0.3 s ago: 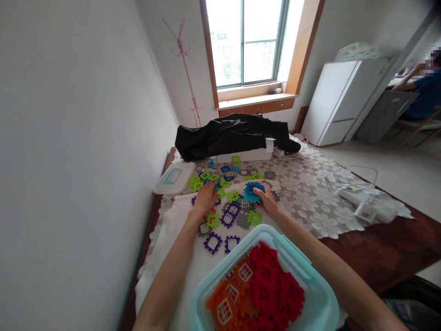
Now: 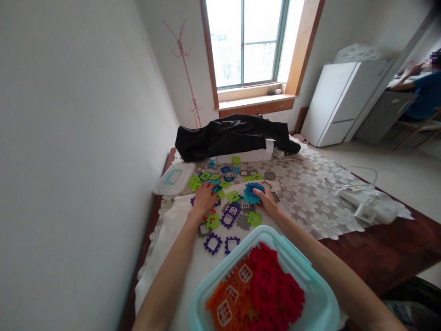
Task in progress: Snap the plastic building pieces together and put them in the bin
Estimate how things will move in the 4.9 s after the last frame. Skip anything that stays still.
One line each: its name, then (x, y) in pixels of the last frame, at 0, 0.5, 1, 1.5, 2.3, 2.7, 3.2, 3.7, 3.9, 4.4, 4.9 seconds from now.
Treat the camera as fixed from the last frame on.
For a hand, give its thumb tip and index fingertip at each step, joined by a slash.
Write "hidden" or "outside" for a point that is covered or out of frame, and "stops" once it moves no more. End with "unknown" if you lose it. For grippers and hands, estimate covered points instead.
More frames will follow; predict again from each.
bunch of blue and teal building pieces: (216, 187) (216, 186) (215, 185) (211, 182) (201, 181) (207, 186) (206, 186) (208, 186) (208, 185) (195, 179) (206, 174)
left hand: (213, 193)/(217, 184) (217, 190)/(217, 182) (216, 189)/(215, 182) (211, 184)/(210, 180) (201, 179)/(199, 175) (204, 191)/(210, 181) (206, 191)/(206, 181) (211, 187)/(208, 179) (211, 186)/(208, 179) (192, 174)/(194, 170) (205, 166)/(210, 167)

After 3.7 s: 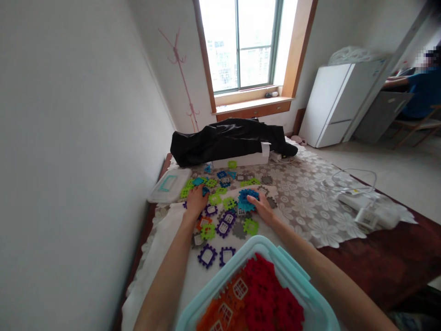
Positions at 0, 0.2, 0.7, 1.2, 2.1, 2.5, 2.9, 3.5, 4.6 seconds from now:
stack of blue building pieces: (248, 200) (247, 199) (248, 199) (249, 199) (254, 195) (257, 280) (251, 278) stops
bunch of blue and teal building pieces: (205, 191) (204, 190) (191, 185) (201, 181) hidden hidden (255, 308) stops
light blue building piece: (198, 182) (198, 182) (198, 182) (198, 182) (198, 182) (198, 182) (198, 182) (196, 182) (210, 189)
left hand: (207, 192)/(204, 185) (206, 192)/(203, 184) (186, 180)/(189, 176) (198, 173)/(203, 174) (240, 224)/(244, 225) (216, 193)/(217, 191) (223, 198)/(231, 194) (208, 189)/(205, 182) (210, 192)/(208, 183)
right hand: (247, 196)/(245, 194) (247, 195)/(245, 193) (247, 196)/(246, 193) (247, 196)/(245, 195) (255, 191)/(248, 189) (274, 277)/(235, 252) (241, 202)/(239, 200) (235, 209)/(234, 201) (242, 198)/(243, 200)

